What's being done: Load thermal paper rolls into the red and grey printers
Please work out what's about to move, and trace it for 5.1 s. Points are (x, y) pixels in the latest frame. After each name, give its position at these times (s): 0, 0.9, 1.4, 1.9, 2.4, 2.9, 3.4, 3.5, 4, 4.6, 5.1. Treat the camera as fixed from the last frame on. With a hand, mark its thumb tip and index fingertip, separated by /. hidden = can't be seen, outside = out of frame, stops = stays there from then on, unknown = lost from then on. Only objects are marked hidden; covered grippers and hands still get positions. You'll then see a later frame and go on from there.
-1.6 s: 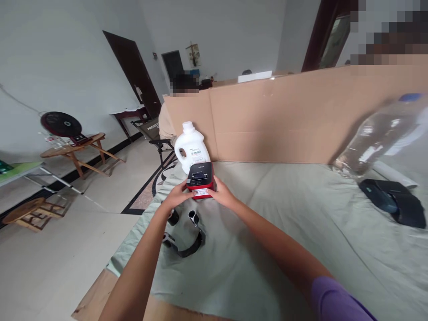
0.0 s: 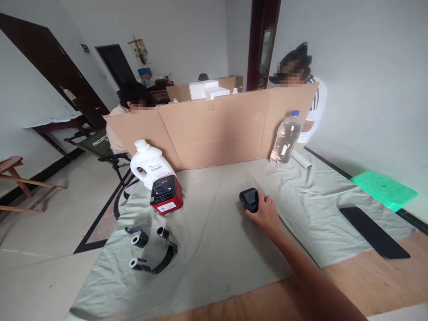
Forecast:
dark grey printer: (249, 200) (248, 206) (244, 211) (245, 213) (235, 219) (234, 223) (235, 222) (235, 223) (236, 227) (234, 222) (230, 222)
right hand: (249, 209)/(258, 190) (246, 215)/(257, 196) (238, 214)/(249, 196) (255, 203)/(249, 196) (241, 212)/(239, 199) (242, 213)/(239, 201) (242, 215)/(242, 200) (242, 215)/(242, 200) (241, 215)/(241, 199) (243, 214)/(242, 201) (243, 213)/(241, 203)

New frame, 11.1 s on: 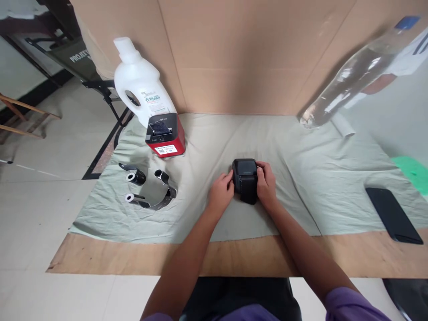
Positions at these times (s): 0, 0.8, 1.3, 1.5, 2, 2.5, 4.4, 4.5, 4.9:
dark grey printer: (245, 179) (247, 184) (247, 184) (248, 184) (247, 185) (245, 183) (235, 188) (239, 187) (247, 183)
black thermal paper roll: (132, 199) (132, 199) (132, 199) (132, 199) (132, 199) (132, 199) (188, 168) (207, 166) (248, 163)
left hand: (231, 179)/(235, 169) (231, 178)/(235, 175) (231, 177)/(234, 174) (230, 176)/(235, 174) (238, 177)/(233, 167) (239, 177)/(235, 166) (230, 173)/(231, 171) (236, 178)/(234, 166) (240, 186)/(249, 176)
right hand: (259, 168)/(255, 163) (259, 167)/(260, 160) (261, 168)/(260, 160) (260, 168)/(260, 160) (261, 170)/(261, 160) (249, 164)/(246, 162) (182, 173)/(183, 164) unknown

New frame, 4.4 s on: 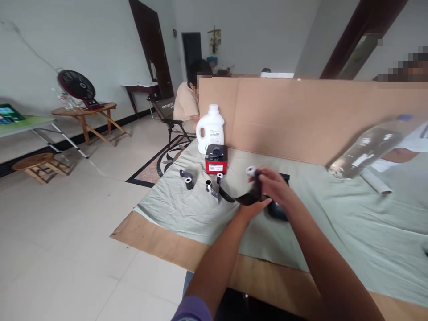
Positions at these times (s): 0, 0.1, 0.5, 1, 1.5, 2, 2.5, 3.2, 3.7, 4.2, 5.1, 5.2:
red printer with black lid: (216, 160) (216, 160) (216, 160) (216, 160) (216, 160) (216, 160) (216, 160) (216, 160) (217, 159) (228, 156) (286, 198) (285, 197)
dark grey printer: (278, 203) (281, 203) (283, 204) (285, 203) (283, 207) (283, 208) (334, 188) (370, 198) (377, 202) stops
black thermal paper roll: (253, 175) (261, 179) (284, 191) (283, 195) hidden hidden hidden hidden hidden hidden hidden hidden
left hand: (269, 196)/(268, 195) (274, 201)/(271, 191) (277, 210)/(285, 203) (278, 212)/(285, 209) (278, 216)/(285, 214) (278, 218)/(285, 216) (279, 225)/(283, 212) (282, 229)/(286, 214) (211, 152)/(209, 150) (220, 153)/(219, 145) unknown

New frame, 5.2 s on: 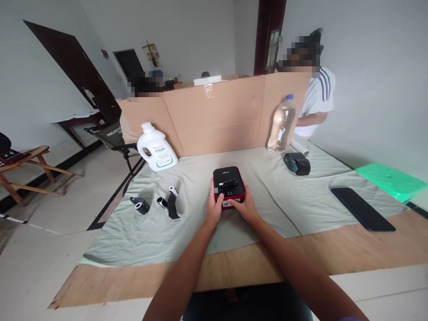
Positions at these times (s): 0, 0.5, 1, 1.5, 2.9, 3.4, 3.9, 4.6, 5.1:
left hand: (221, 193)/(213, 179) (221, 194)/(214, 180) (224, 197)/(213, 182) (225, 198)/(219, 189) (214, 192)/(218, 193) (216, 191)/(211, 181) stops

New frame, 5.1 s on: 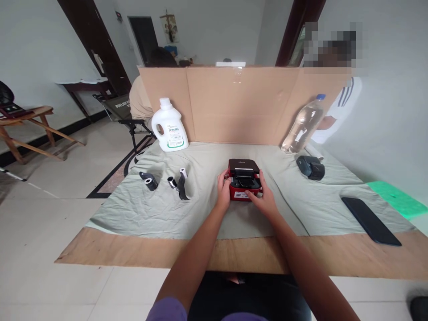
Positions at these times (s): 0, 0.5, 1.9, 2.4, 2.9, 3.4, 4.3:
red printer with black lid: (245, 181) (243, 179) (241, 172) (240, 175) (240, 176) (243, 180) (247, 177)
black thermal paper roll: (151, 184) (151, 184) (160, 182) (154, 194) stops
black thermal paper roll: (145, 177) (145, 177) (145, 177) (145, 177) (143, 172) (226, 168) (244, 175)
left hand: (228, 179)/(229, 170) (229, 178)/(229, 170) (229, 177)/(230, 171) (229, 177)/(230, 169) (229, 177)/(229, 169) (228, 175)/(230, 171) (242, 184)/(242, 188)
right hand: (246, 191)/(261, 170) (262, 150)/(257, 148) (161, 185)/(149, 183) (156, 179)/(144, 177) (144, 173)/(146, 168) (229, 163)/(235, 166) (246, 167)/(247, 169)

